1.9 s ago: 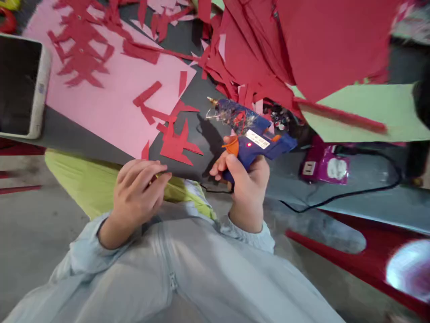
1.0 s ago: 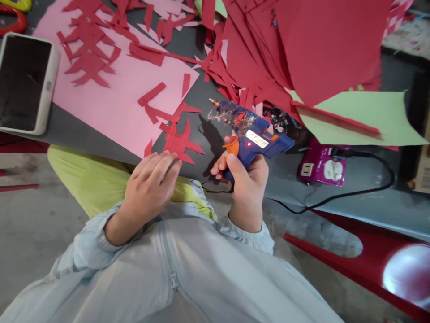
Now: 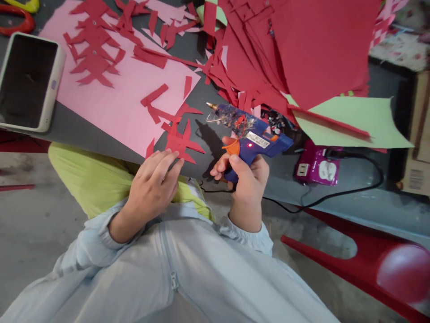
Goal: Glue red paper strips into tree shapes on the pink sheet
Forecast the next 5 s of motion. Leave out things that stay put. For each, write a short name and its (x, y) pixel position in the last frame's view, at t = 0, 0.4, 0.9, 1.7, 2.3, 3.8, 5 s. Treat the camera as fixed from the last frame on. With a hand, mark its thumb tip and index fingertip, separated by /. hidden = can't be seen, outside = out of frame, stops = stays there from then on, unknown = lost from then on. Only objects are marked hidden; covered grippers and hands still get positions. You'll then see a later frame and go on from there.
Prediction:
blue hot glue gun: (250, 137) (249, 138) (249, 137) (249, 138) (250, 139) (266, 166) (261, 168)
spiky red paper cutout with wide center: (178, 144) (178, 141) (178, 141) (178, 152) (178, 148) (185, 137) (183, 137)
left hand: (172, 177)/(188, 162) (182, 168)/(189, 145) (185, 167)/(191, 147) (166, 155)/(173, 148) (170, 144)/(167, 122) (200, 182)/(206, 159) (199, 182)/(206, 158)
right hand: (229, 154)/(221, 146) (229, 155)/(220, 149) (229, 154)/(221, 143) (227, 155)/(221, 146) (230, 154)/(221, 147) (245, 183)/(238, 176) (240, 184)/(234, 180)

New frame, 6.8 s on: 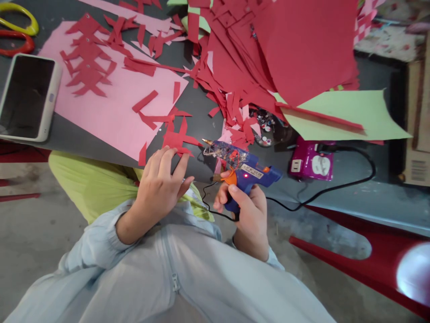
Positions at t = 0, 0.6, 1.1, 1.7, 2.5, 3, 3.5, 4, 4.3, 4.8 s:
blue hot glue gun: (246, 168) (238, 176) (224, 175) (221, 177) (221, 175) (222, 174) (230, 178) (230, 177) (227, 175) (230, 178)
left hand: (193, 178)/(187, 154) (186, 174)/(181, 146) (184, 173)/(182, 146) (177, 170)/(180, 147) stops
right hand: (228, 185)/(220, 180) (222, 192)/(219, 190) (210, 190)/(205, 192) (207, 193)/(209, 204) (207, 191)/(208, 202) (209, 191)/(208, 198) (215, 195)/(214, 200) (217, 195)/(215, 203) (212, 191)/(210, 200) (217, 195)/(215, 202)

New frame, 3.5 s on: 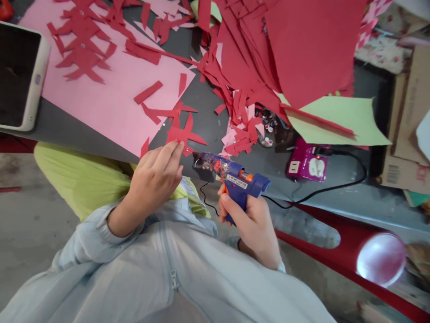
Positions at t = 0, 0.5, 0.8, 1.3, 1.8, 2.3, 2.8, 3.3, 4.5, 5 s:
blue hot glue gun: (233, 177) (234, 176) (231, 174) (234, 177) (237, 176) (269, 173) (255, 172) (248, 171) (252, 168) (254, 167)
left hand: (180, 167)/(183, 143) (179, 167)/(184, 143) (180, 167)/(183, 143) (179, 167)/(183, 143) (179, 167)/(186, 144) (180, 168)/(185, 146) (182, 169)/(188, 150) (188, 171)/(193, 152) (183, 171)/(186, 150) (188, 166)/(189, 148)
right hand: (218, 193)/(216, 198) (220, 193)/(217, 202) (216, 190)/(213, 198) (220, 194)/(217, 200) (222, 194)/(220, 202) (244, 188)/(242, 191) (235, 187)/(230, 191) (230, 186)/(225, 190) (232, 184)/(229, 187) (234, 184)/(231, 185)

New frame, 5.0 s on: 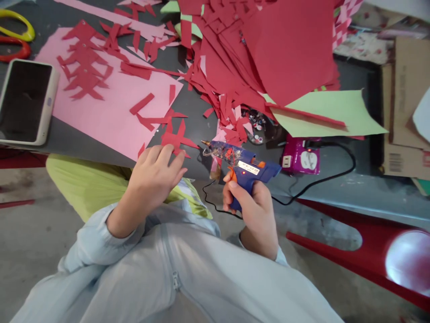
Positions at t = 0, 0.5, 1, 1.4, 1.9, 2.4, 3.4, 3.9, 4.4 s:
blue hot glue gun: (243, 165) (254, 165) (251, 165) (247, 164) (224, 159) stops
left hand: (182, 168)/(183, 152) (195, 171)/(199, 150) (195, 171)/(198, 147) (195, 170)/(196, 140) (183, 165)/(187, 130) (180, 165)/(185, 132) (177, 163)/(181, 128) stops
right hand: (226, 182)/(225, 184) (236, 181)/(231, 184) (234, 180)/(230, 183) (231, 180)/(228, 183) (211, 177)/(211, 185) (210, 176)/(217, 200) (212, 175)/(217, 194) (210, 175)/(214, 191) (212, 175)/(219, 198)

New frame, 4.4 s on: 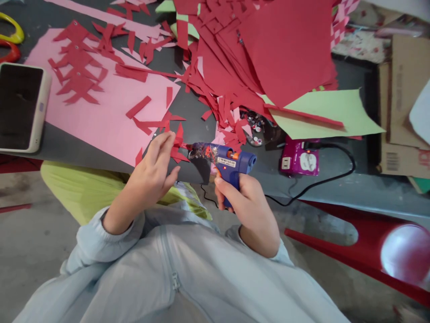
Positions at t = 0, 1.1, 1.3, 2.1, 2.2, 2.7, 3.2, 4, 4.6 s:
blue hot glue gun: (224, 160) (227, 163) (231, 166) (275, 154) (268, 152) (246, 151) (243, 151) stops
left hand: (176, 167)/(179, 132) (176, 168)/(180, 133) (176, 167)/(180, 133) (178, 167)/(183, 140) (181, 167)/(185, 143) (188, 168)/(187, 147) (188, 168)/(190, 150) stops
right hand: (213, 179)/(220, 202) (216, 182)/(224, 204) (219, 185)/(227, 207) (249, 172)/(246, 173) (245, 170)/(242, 171) (229, 166)/(227, 169) (226, 166)/(224, 169) stops

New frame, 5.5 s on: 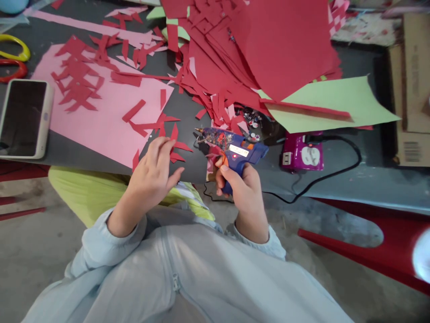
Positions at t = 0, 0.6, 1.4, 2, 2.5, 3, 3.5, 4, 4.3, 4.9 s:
thin branched red paper cutout: (153, 126) (153, 126) (153, 126) (153, 126) (153, 126) (153, 126) (153, 126) (158, 126) (164, 132) (163, 131)
left hand: (183, 169)/(178, 141) (183, 168)/(184, 149) (188, 171)/(190, 150) (182, 168)/(177, 149) (174, 175)/(181, 168) (176, 177)/(185, 163) (175, 154)/(162, 138) (170, 156)/(166, 139) (154, 159)/(176, 144) (182, 168)/(181, 163)

